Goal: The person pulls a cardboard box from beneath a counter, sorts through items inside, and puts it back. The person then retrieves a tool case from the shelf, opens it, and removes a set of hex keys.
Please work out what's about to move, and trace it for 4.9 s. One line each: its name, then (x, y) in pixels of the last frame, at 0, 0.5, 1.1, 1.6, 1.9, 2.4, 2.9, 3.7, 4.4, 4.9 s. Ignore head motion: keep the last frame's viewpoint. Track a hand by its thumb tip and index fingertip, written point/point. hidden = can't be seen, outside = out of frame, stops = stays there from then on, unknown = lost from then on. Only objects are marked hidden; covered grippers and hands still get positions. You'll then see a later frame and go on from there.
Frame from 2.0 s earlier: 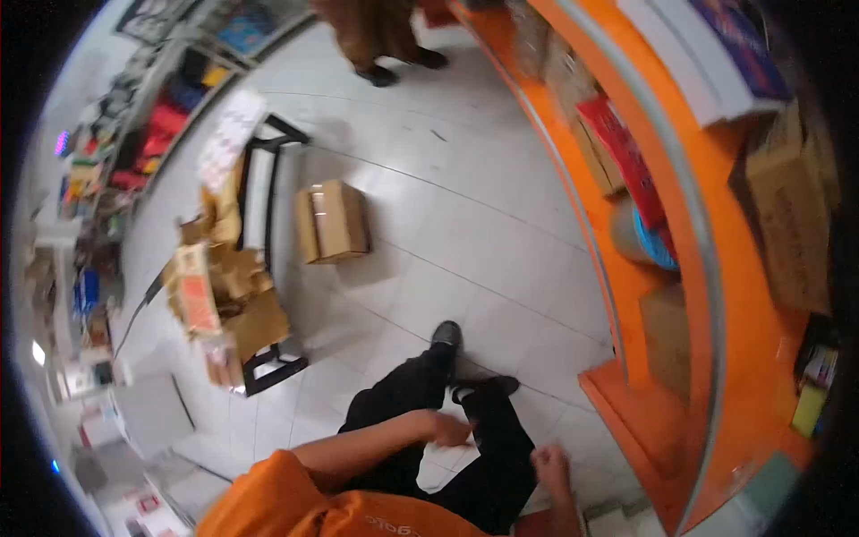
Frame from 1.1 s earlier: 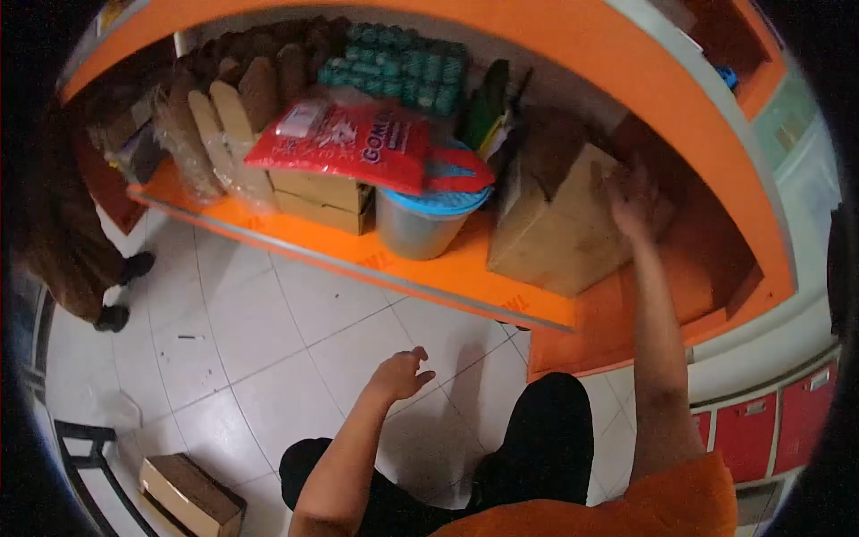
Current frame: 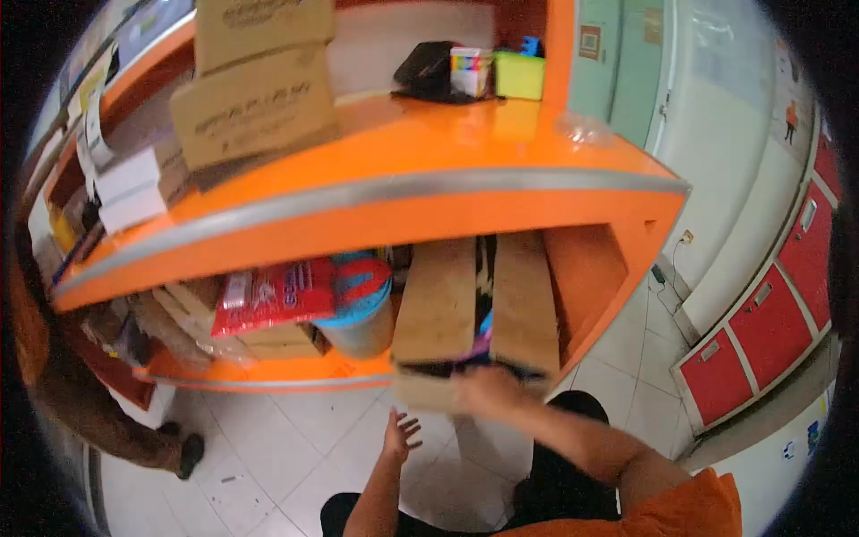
large cardboard box: (476, 322) (474, 383) (479, 377) (470, 381) (467, 383) (469, 393) (488, 425) (459, 431) (440, 414) (455, 395)
beige plastic basket: hidden (489, 346) (489, 346) (489, 346) (489, 346) (465, 339) hidden hidden (479, 380) (460, 383)
neon green cloth: hidden hidden hidden (437, 325) (437, 325) (435, 327) hidden hidden (440, 359) (440, 359)
blue plastic basket: hidden (504, 407) (504, 407) (504, 407) (462, 407) (467, 400) (431, 414) (413, 416) (500, 439) (464, 474)
pink plastic basket: hidden hidden hidden (504, 421) (503, 415) (492, 402) (449, 410) (447, 411) (527, 441) (497, 478)
red tape roll: hidden hidden hidden (457, 414) (457, 414) (448, 396) hidden hidden (476, 437) (411, 478)
dark navy cloth: hidden hidden hidden (516, 443) (516, 443) (516, 443) (515, 433) (511, 425) (524, 470) (524, 470)
left hand: (394, 409)/(407, 414) (389, 419)/(412, 411) (442, 472)/(446, 429) (333, 425)/(304, 430) (416, 434)/(412, 409) (463, 426)/(461, 389) (423, 400)/(415, 376) (438, 417)/(433, 388) (483, 470)/(490, 442) (360, 438)/(313, 438)
right hand: (459, 397)/(460, 385) (448, 482)/(445, 482) (452, 491)/(456, 486) (530, 449)/(538, 433) (517, 447)/(516, 420) (513, 465)/(517, 416) (531, 446)/(522, 439) (522, 457)/(520, 435) (500, 412)/(490, 383) (466, 426)/(443, 389)

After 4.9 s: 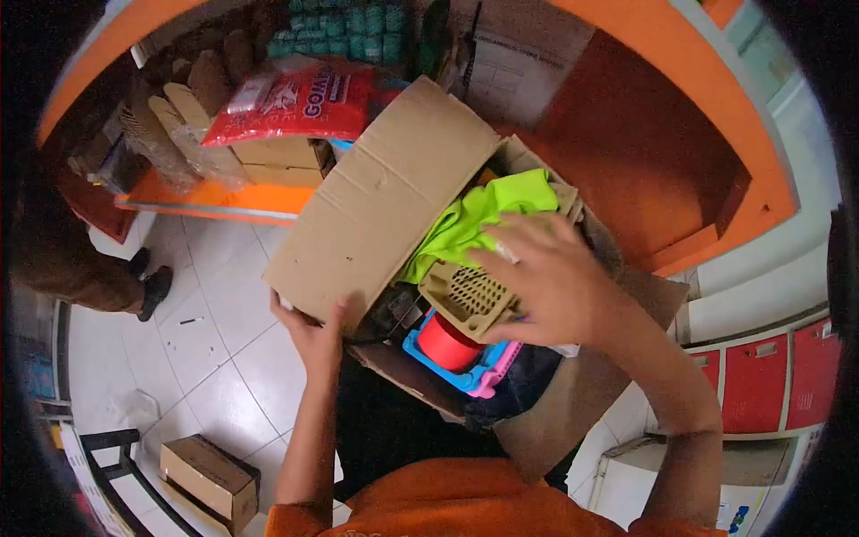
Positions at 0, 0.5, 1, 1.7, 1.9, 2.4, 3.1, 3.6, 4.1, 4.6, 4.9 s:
large cardboard box: (470, 275) (468, 287) (468, 287) (468, 287) (468, 287) (468, 287) (473, 278) (501, 296) (499, 277) (535, 211) (541, 204)
beige plastic basket: (497, 262) (554, 320) (553, 332) (553, 330) (551, 331) (559, 335) (492, 274) (555, 144) stops
neon green cloth: (483, 217) (508, 276) (496, 276) (454, 274) (453, 273) (515, 284) (473, 164) stops
left hand: (341, 296)/(280, 283) (468, 302)/(433, 249) (490, 306)/(466, 286) (446, 295)/(426, 293) (443, 283)/(448, 286) (477, 314)/(479, 286) (292, 306)/(256, 301) (390, 378)/(378, 338) (387, 328)/(366, 296) (494, 283)/(464, 192) (494, 296)/(465, 175)
right hand: (499, 324)/(489, 260) (515, 436)/(539, 395) (521, 451)/(545, 408) (533, 450)/(553, 407) (535, 448)/(551, 408) (547, 456)/(558, 416) (512, 354)/(483, 330) (616, 403)/(618, 367) (475, 399)/(517, 324) (568, 306)/(588, 234) (536, 307)/(555, 240)

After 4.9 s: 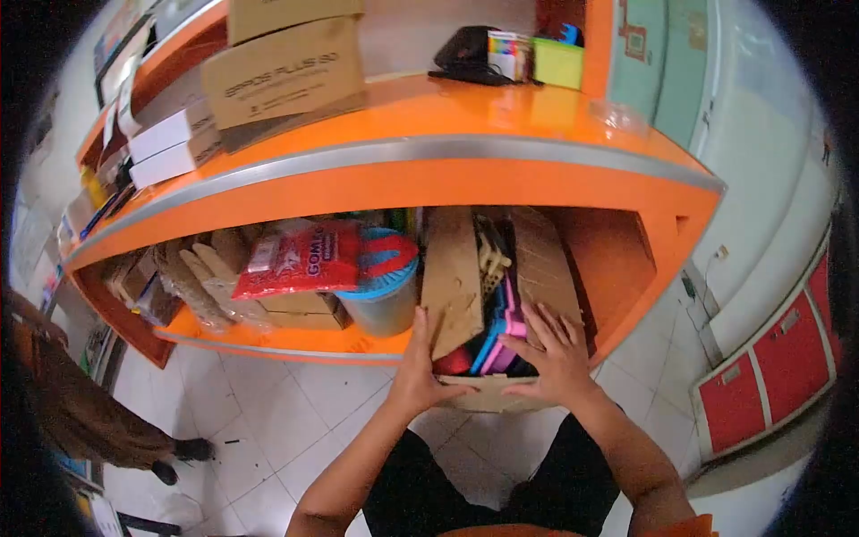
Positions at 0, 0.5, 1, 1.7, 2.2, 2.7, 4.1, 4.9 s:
large cardboard box: (499, 309) (511, 333) (505, 328) (505, 333) (505, 333) (509, 308) (497, 306) (472, 326)
beige plastic basket: (491, 262) (496, 252) (460, 264) (479, 268) (491, 276) (491, 262) stops
blue plastic basket: (491, 333) (491, 333) (492, 249) (533, 306) (565, 305) (547, 273) (399, 357) (399, 357)
pink plastic basket: (507, 338) (507, 338) (505, 251) (523, 341) (526, 341) (533, 271) (539, 289) hidden
left hand: (471, 390)/(423, 309) (461, 341)/(422, 306) (511, 317)/(459, 277) (468, 325)/(481, 286) (481, 343)/(496, 311) (500, 318)/(505, 285) (457, 306)/(450, 274) (423, 337)/(415, 335)
right hand: (508, 391)/(505, 336) (488, 286)/(504, 222) (469, 315)/(484, 249) (541, 295)/(545, 281) (529, 325)/(538, 280) (493, 331)/(517, 285) (568, 337)/(569, 332) (621, 327)/(610, 297)

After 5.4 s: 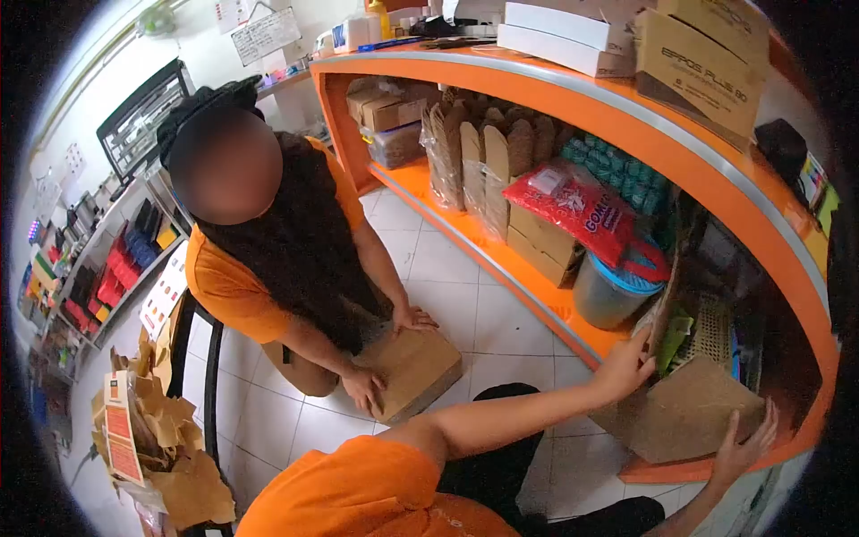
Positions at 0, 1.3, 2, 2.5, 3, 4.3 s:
large cardboard box: (685, 376) (709, 362) (717, 356) (721, 346) (709, 353) (732, 339)
plastic tub with blue lid: (617, 286) (617, 286) (617, 286) (617, 286) (620, 294) (602, 296)
left hand: (653, 358)/(650, 328) (678, 390)/(695, 337) (714, 348)/(731, 315) (711, 330)/(725, 297) (609, 266)/(600, 267) (569, 267)/(565, 274)
right hand: (746, 410)/(775, 398) (678, 426)/(733, 374) (711, 367)/(750, 329) (718, 338)/(750, 312) (712, 351)/(744, 331) (656, 229)/(667, 233)

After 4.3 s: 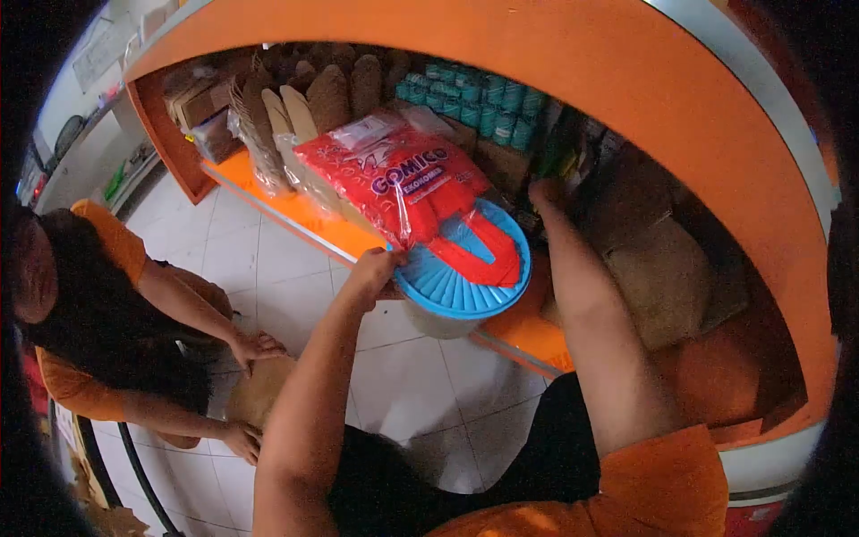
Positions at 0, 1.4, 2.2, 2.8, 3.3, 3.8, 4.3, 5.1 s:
bunch of green and yellow folders: (564, 154) (542, 220) (587, 285) (632, 299) (622, 288) (596, 286) (589, 274) (563, 254)
left hand: (403, 250)/(403, 257) (401, 256)/(403, 256) (421, 253)/(397, 245) (527, 365)/(544, 337) (503, 358)/(523, 329) (574, 340)/(565, 291) (569, 319)/(572, 290) (548, 317)/(544, 285)
right hand: (529, 168)/(545, 169) (554, 177)/(562, 180) (555, 324)/(561, 337) (635, 305)/(631, 319) (617, 312)/(616, 328) (611, 321)/(635, 294) (583, 320)/(598, 302) (547, 337)/(545, 317)

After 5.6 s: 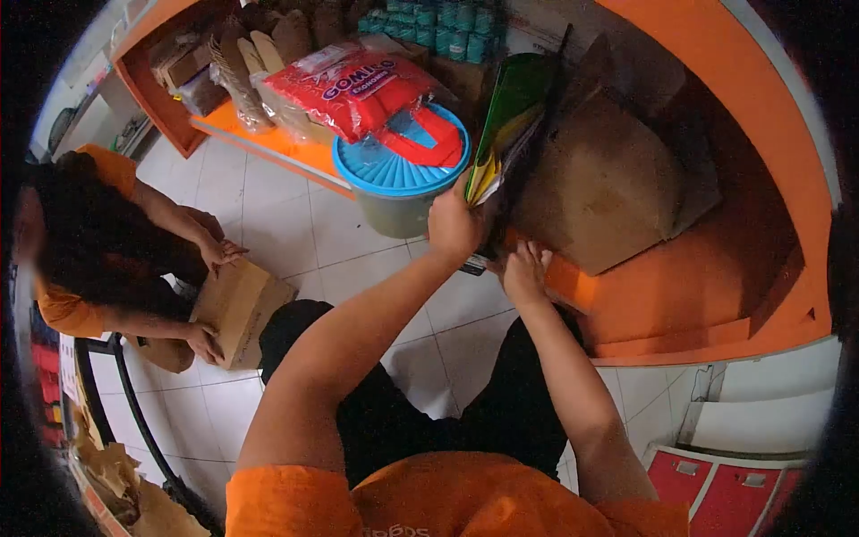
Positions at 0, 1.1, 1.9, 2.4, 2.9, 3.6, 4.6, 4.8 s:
plastic tub with blue lid: (401, 168) (401, 168) (401, 168) (401, 168) (401, 168) (429, 174) (449, 133) (449, 133)
red pack of plastic bags: (353, 87) (353, 87) (353, 87) (353, 87) (353, 87) (350, 69) (359, 82) (354, 86)
bunch of green and yellow folders: (510, 128) (497, 121) (513, 87) (513, 78) (514, 75) (502, 79) hidden hidden
left hand: (484, 199)/(476, 166) (485, 220)/(466, 168) (429, 251)/(426, 229) (427, 266)/(425, 247) (397, 185)/(378, 155) (318, 61)/(304, 59) (390, 103)/(367, 82) (410, 118)/(369, 91)
right hand: (499, 262)/(506, 256) (468, 194)/(472, 187) (486, 138)/(497, 139) (474, 126)/(486, 121) (477, 125)/(490, 123) (482, 172)/(488, 172) (444, 182)/(459, 159) unknown

